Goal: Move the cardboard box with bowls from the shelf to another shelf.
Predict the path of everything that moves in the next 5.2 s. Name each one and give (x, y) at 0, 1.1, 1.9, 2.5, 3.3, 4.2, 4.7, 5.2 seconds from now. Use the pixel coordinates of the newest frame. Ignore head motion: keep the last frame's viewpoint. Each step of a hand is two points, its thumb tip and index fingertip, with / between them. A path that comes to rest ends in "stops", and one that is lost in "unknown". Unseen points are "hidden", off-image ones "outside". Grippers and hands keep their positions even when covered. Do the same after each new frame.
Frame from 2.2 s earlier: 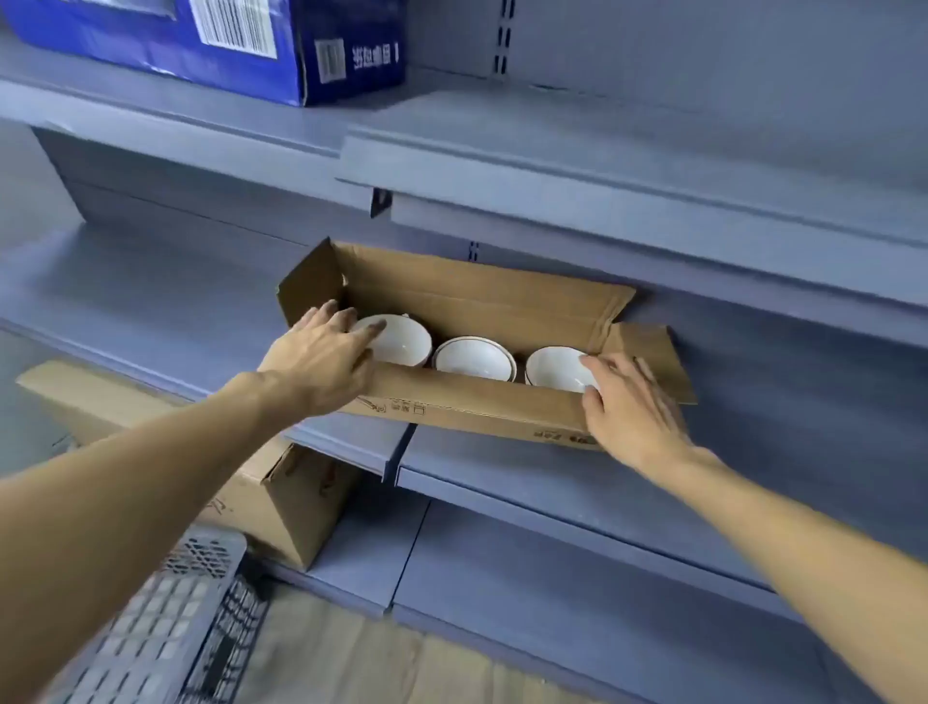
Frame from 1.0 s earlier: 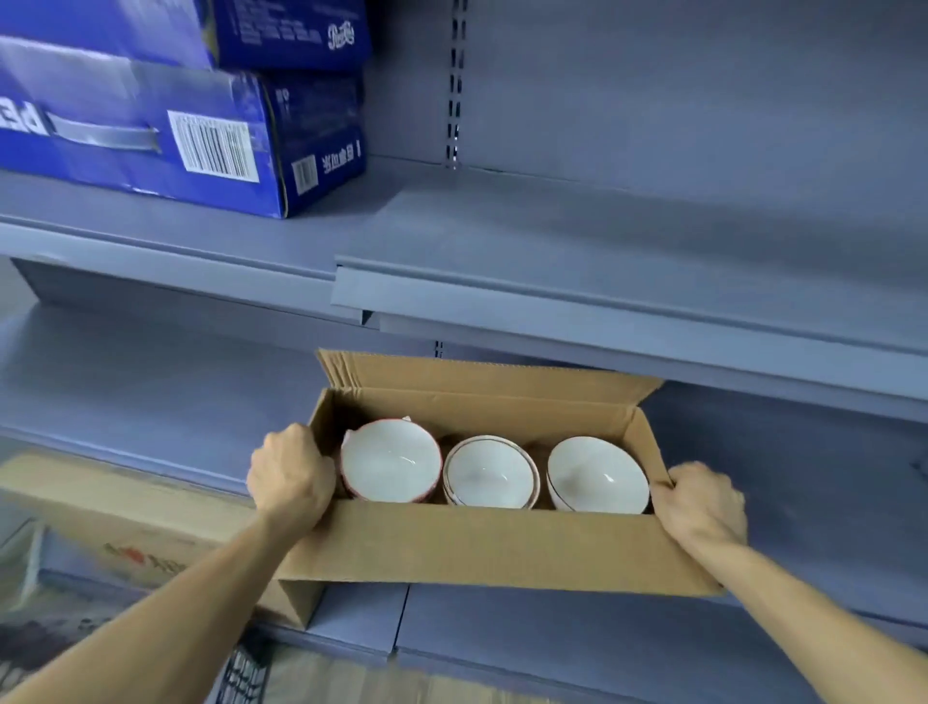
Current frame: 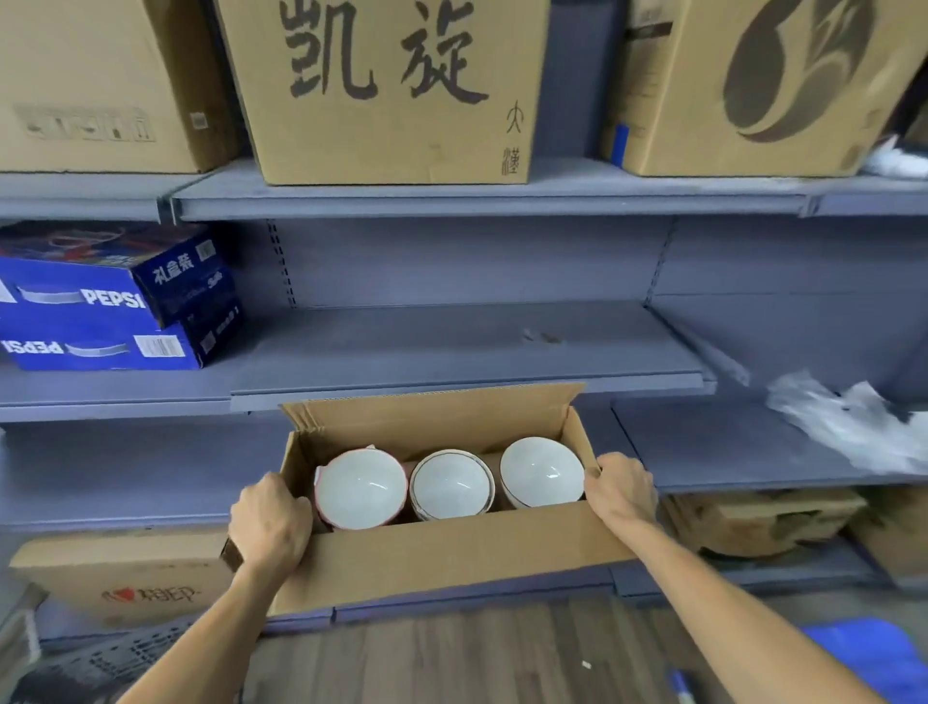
open cardboard box with bowls: (450, 491) (836, 501) outside (892, 412) (840, 396) (727, 401) (710, 413) (690, 421)
left hand: (286, 510)/(285, 504) (712, 443)/(705, 442) (835, 381)/(826, 378) (788, 340)/(780, 339) (761, 337)/(748, 334) (694, 386)/(683, 385) (687, 411)/(679, 411) (671, 426)/(669, 426)
right hand: (604, 475)/(603, 493) outside outside outside outside (865, 388)/(870, 396) (853, 415)/(850, 420) (830, 423)/(833, 429)

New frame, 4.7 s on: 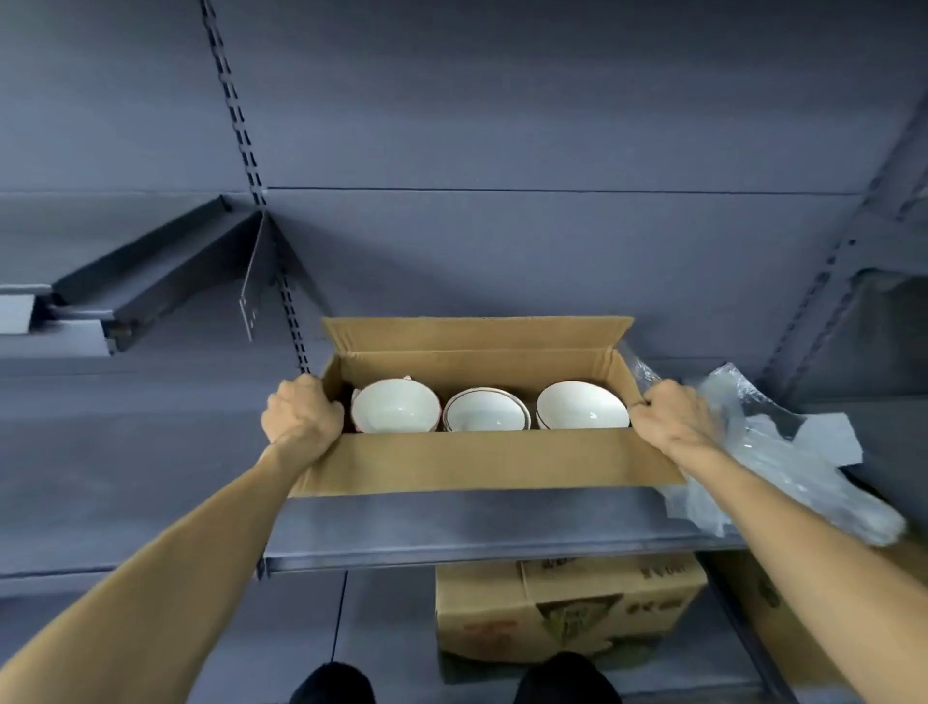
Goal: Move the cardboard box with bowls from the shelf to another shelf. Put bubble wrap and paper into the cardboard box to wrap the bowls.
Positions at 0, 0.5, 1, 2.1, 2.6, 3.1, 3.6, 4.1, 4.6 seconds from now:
open cardboard box with bowls: (486, 414) (459, 429) (455, 444) stops
small clear plastic bag: (798, 476) (798, 476) (798, 476) (766, 463) (738, 450) (741, 456) (716, 414) (625, 328) (442, 377)
left hand: (326, 407)/(318, 406) (298, 435)/(294, 435) (299, 446)/(295, 442) (471, 401)/(485, 388) (674, 417)/(698, 383) (692, 395)/(766, 392) (705, 367)/(715, 356) (595, 321)/(601, 289) (375, 383)/(369, 377)
right hand: (648, 414)/(646, 424) (613, 430)/(613, 441) (595, 430)/(602, 451) (690, 421)/(694, 423) (670, 464)/(736, 473) (693, 476)/(747, 479) (755, 459)/(766, 464) (692, 360)/(694, 370) (533, 381)/(511, 360)

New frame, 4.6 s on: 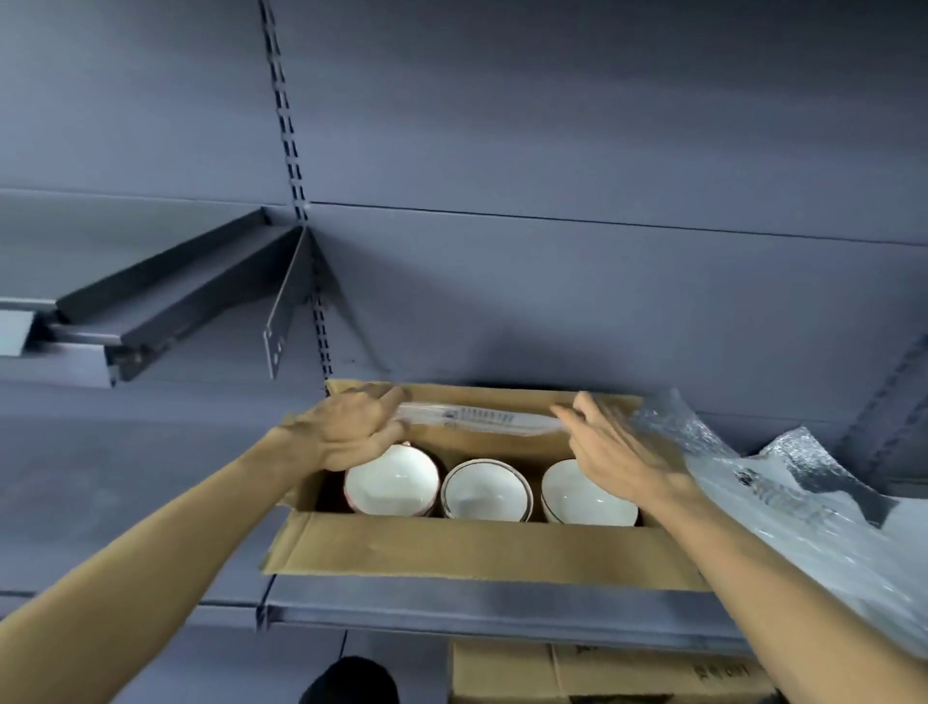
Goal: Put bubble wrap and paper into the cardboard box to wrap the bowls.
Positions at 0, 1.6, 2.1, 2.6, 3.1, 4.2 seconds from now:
small clear plastic bag: (478, 418) (465, 455) hidden hidden hidden hidden
long clear printed plastic bag: (783, 501) (783, 501) (783, 501) (803, 496) (786, 500) (602, 367)
left hand: (405, 422)/(399, 413) (429, 423)/(413, 430) (641, 428)/(628, 414) (721, 445)/(738, 426) (688, 479)/(705, 444) (566, 367)/(569, 326)
right hand: (581, 433)/(556, 405) (546, 431)/(580, 467) (703, 434)/(700, 441) (826, 520)/(839, 477) (844, 538)/(832, 492) (681, 396)/(678, 401)

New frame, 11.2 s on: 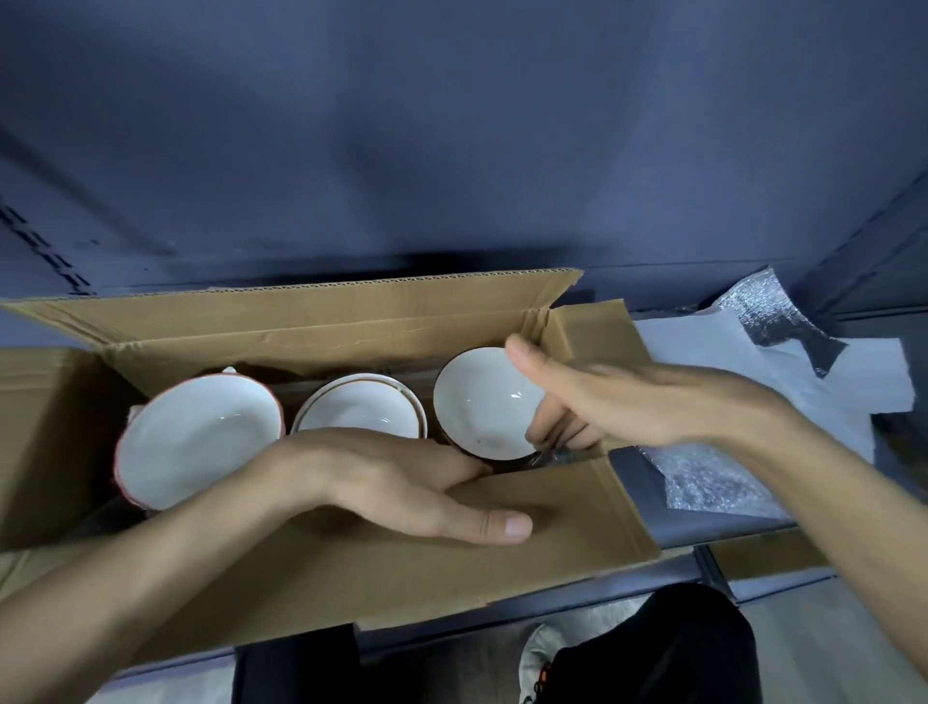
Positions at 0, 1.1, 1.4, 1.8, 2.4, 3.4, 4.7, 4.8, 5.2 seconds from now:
white paper sheet: (710, 353) (710, 353) (710, 353) (710, 353) (690, 364) (547, 231) (248, 401) (248, 401) (240, 406)
square bubble wrap pouch: hidden hidden hidden hidden (706, 393) (577, 258) (736, 404) stops
left hand: (523, 526)/(517, 507) (340, 471)/(365, 402) (331, 475)/(349, 404) (505, 380)/(505, 322) (767, 393)/(772, 365) (559, 267)/(547, 266) (218, 503)/(235, 379) (222, 478)/(226, 375) (206, 422)/(225, 369)
right hand: (509, 343)/(527, 456) (413, 459)/(406, 412) (414, 457)/(412, 418) (596, 354)/(591, 316) (767, 385)/(789, 384) (716, 263)/(712, 264) (727, 350)/(718, 331) (654, 326)/(642, 307) (225, 464)/(188, 404)

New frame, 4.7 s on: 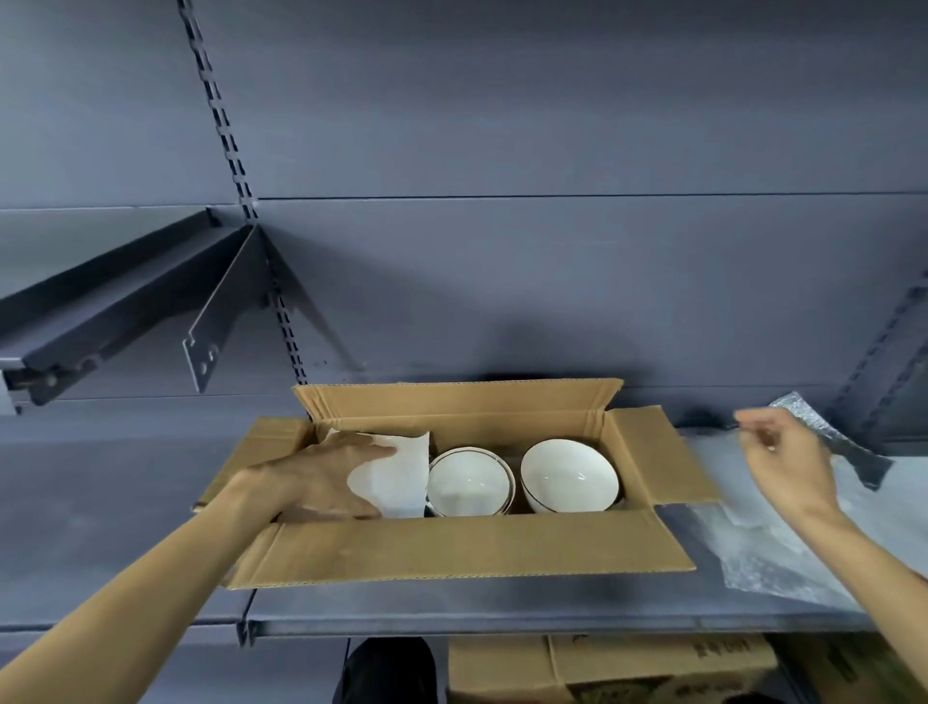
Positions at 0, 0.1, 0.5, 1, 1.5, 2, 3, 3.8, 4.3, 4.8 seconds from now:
white paper sheet: (384, 473) (384, 474) (380, 479) (380, 495) (396, 424) (391, 439) (351, 431) stops
square bubble wrap pouch: (754, 486) (754, 486) (754, 486) (754, 486) (754, 486) (754, 486) (787, 497) (808, 456) (741, 393) (646, 391)
creased white paper sheet: hidden hidden (729, 461) (729, 461) (729, 461) (729, 461) (784, 478) (805, 446) (736, 400) (537, 361)
left hand: (383, 515)/(393, 444) (388, 498)/(388, 441) (376, 468)/(386, 439) (375, 445)/(377, 448) (331, 424)/(329, 406) (302, 446)/(320, 427) (741, 456)/(746, 441) (749, 442)/(753, 446) (658, 384)/(662, 385) (482, 372)/(473, 368)
right hand: (741, 438)/(729, 424) (674, 414)/(662, 400) (388, 492)/(369, 454) (419, 478)/(393, 466) (441, 417)/(449, 428) (425, 434)/(432, 442) (842, 505)/(852, 491) (813, 484)/(845, 471) (805, 419)/(787, 416) (698, 404)/(695, 396)

